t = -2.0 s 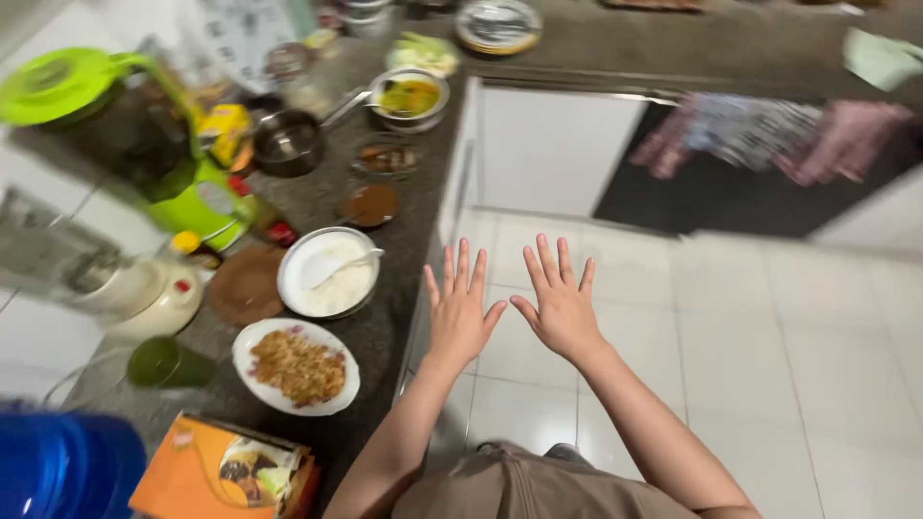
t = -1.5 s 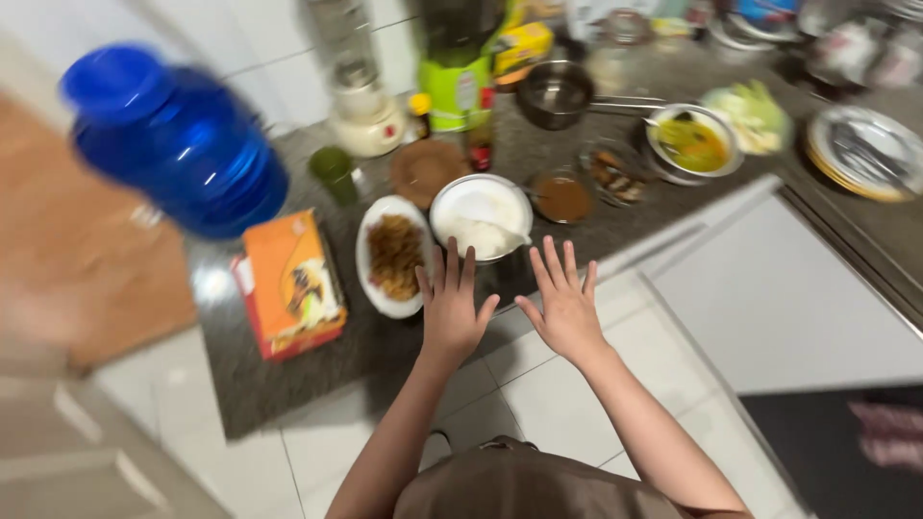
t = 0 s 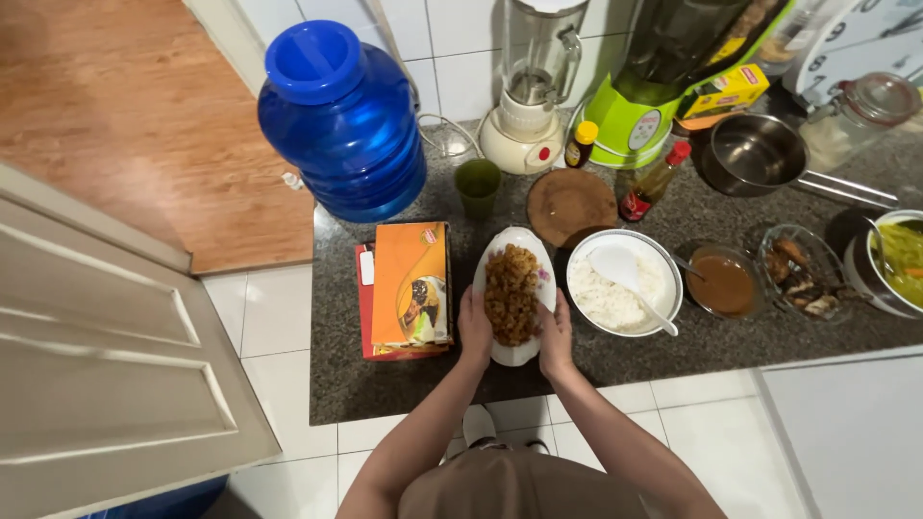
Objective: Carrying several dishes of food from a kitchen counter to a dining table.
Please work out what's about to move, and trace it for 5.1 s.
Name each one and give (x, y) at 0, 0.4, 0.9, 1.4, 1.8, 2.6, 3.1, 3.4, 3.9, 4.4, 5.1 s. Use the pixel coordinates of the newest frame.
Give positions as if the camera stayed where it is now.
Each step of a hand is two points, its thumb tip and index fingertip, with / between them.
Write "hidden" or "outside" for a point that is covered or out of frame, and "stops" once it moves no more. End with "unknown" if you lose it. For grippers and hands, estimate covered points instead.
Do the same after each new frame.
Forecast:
white oval plate of fried food: (513, 296) (507, 303) (367, 371) (103, 359) (63, 252) outside outside outside outside outside outside
left hand: (477, 290)/(473, 283) (463, 309)/(462, 295) (337, 392)/(328, 371) (87, 383)/(89, 365) (45, 275)/(56, 266) (47, 11)/(60, 11) outside outside outside outside outside
right hand: (543, 304)/(555, 287) (555, 311)/(551, 278) (421, 356)/(418, 317) (179, 341)/(189, 305) (127, 243)/(146, 219) outside outside outside outside outside outside

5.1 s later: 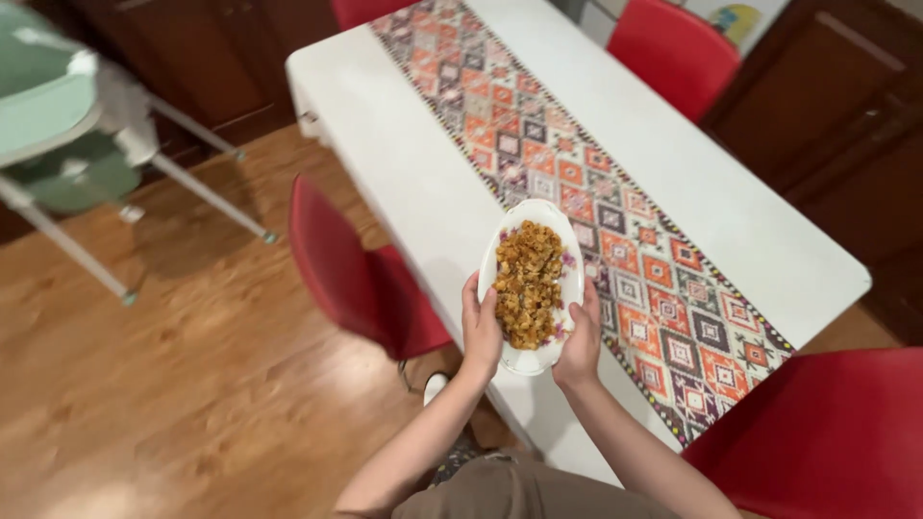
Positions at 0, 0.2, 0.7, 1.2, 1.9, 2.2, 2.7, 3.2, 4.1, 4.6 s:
white oval plate of fried food: (529, 285) (532, 235) (503, 125) (505, 110) (500, 97) (499, 93) (500, 86) (500, 86) hidden hidden
left hand: (490, 289)/(485, 271) (494, 230)/(493, 218) (472, 112)/(476, 112) (482, 89)/(485, 91) (480, 75)/(482, 84) (480, 68)/(479, 80) (479, 57)/(478, 57) (505, 120)/(498, 91) outside outside
right hand: (575, 307)/(581, 276) (567, 258)/(581, 236) (530, 132)/(534, 119) (522, 116)/(526, 111) (514, 103)/(522, 103) (513, 98)/(521, 99) (520, 101)/(535, 102) (562, 145)/(598, 119) outside outside

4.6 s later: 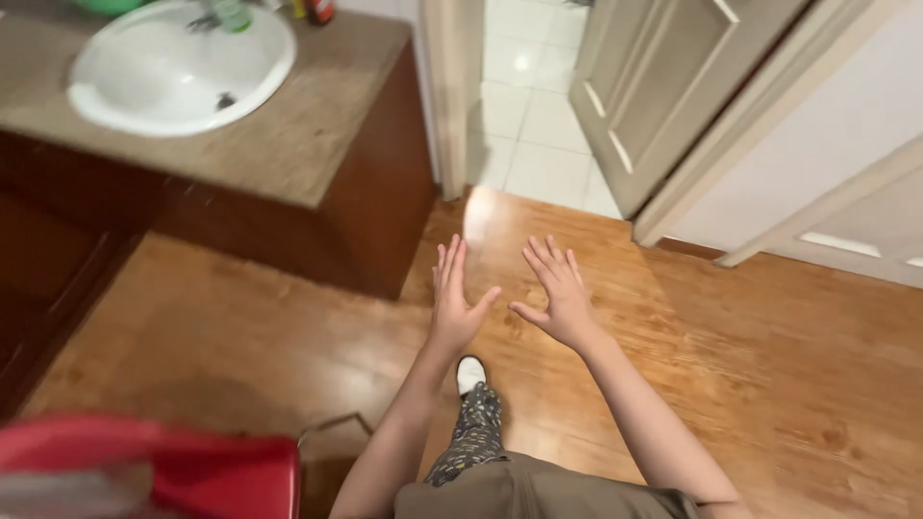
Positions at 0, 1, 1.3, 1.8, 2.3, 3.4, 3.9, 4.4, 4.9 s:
left hand: (498, 291)/(462, 241) (568, 28)/outside outside outside outside outside outside outside outside
right hand: (512, 307)/(525, 250) (605, 23)/outside outside outside outside outside outside outside outside

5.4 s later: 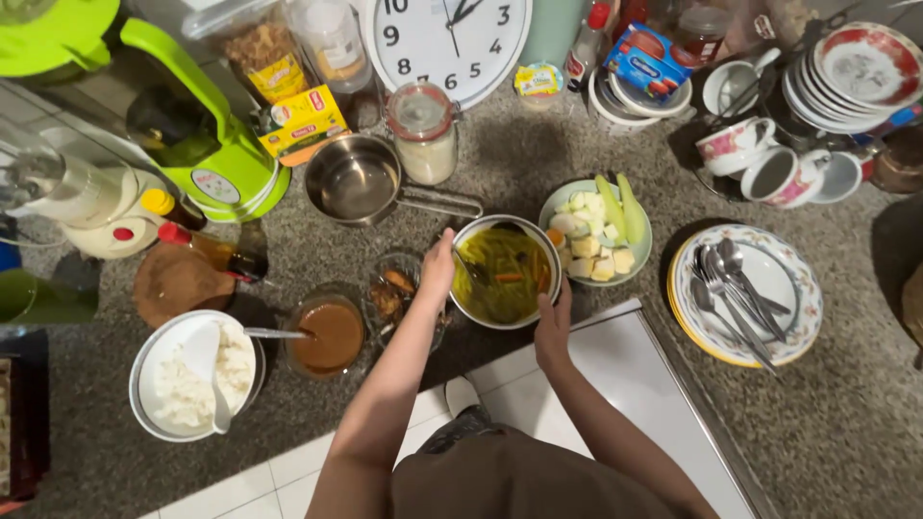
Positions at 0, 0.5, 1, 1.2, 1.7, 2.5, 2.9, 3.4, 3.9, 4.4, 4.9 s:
bowl of yellow vegetable soup: (503, 271) (504, 279) (529, 291) (517, 293) (350, 468) outside outside outside outside outside outside
left hand: (448, 229)/(455, 236) (457, 228)/(472, 243) (459, 262)/(475, 269) (435, 285)/(456, 281) outside/(266, 484) outside outside outside outside outside outside
right hand: (542, 293)/(559, 271) (539, 299)/(562, 271) (575, 303)/(580, 260) (569, 285)/(563, 243) (395, 395)/(355, 371) outside outside outside outside outside outside

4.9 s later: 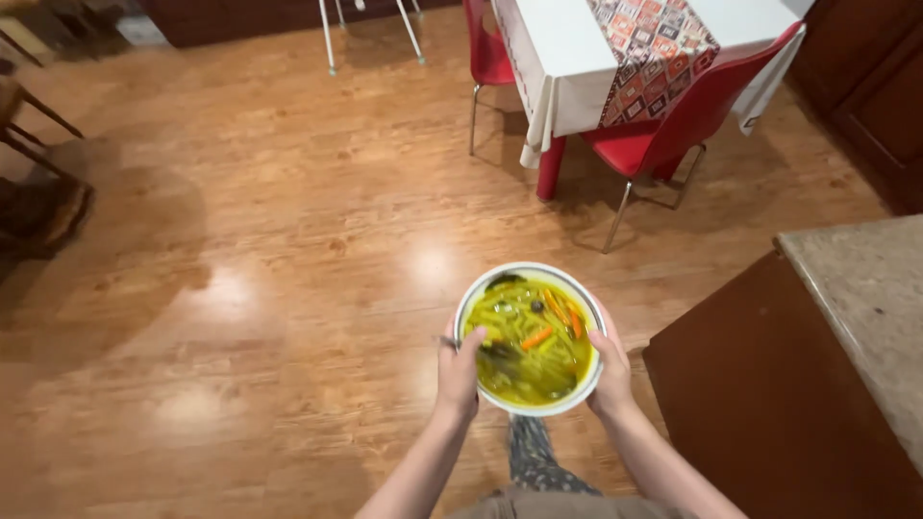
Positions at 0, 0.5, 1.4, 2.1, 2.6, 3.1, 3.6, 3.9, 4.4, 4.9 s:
bowl of yellow vegetable soup: (529, 339) (476, 138) outside outside outside outside stops
left hand: (481, 328)/(475, 301) (441, 135)/(436, 124) outside outside outside outside outside outside outside (604, 39)/(648, 13)
right hand: (594, 333)/(581, 297) (515, 115)/(510, 100) outside outside outside outside outside outside outside (587, 81)/(613, 83)

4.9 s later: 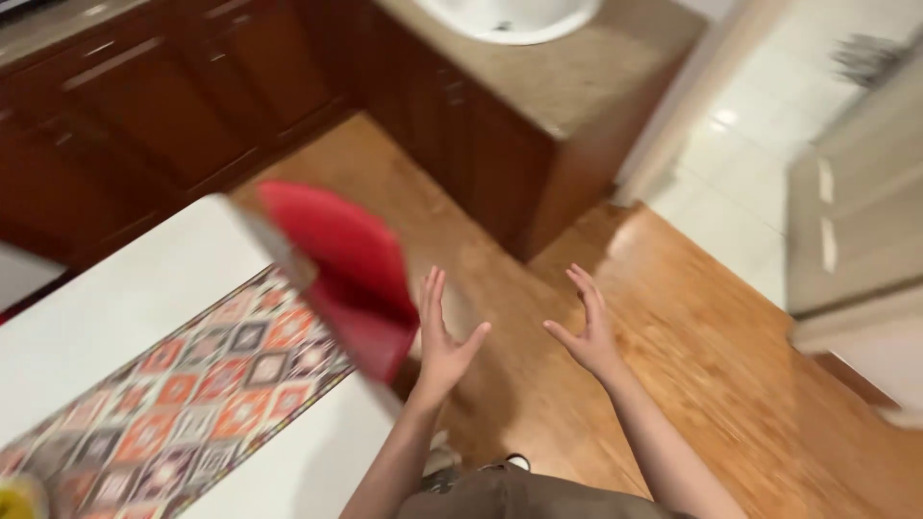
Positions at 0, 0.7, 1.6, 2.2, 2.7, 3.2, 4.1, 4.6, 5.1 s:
left hand: (486, 324)/(441, 273) (793, 163)/(799, 98) outside outside outside outside outside outside outside
right hand: (545, 324)/(569, 272) (830, 181)/(888, 153) outside outside outside outside outside outside outside

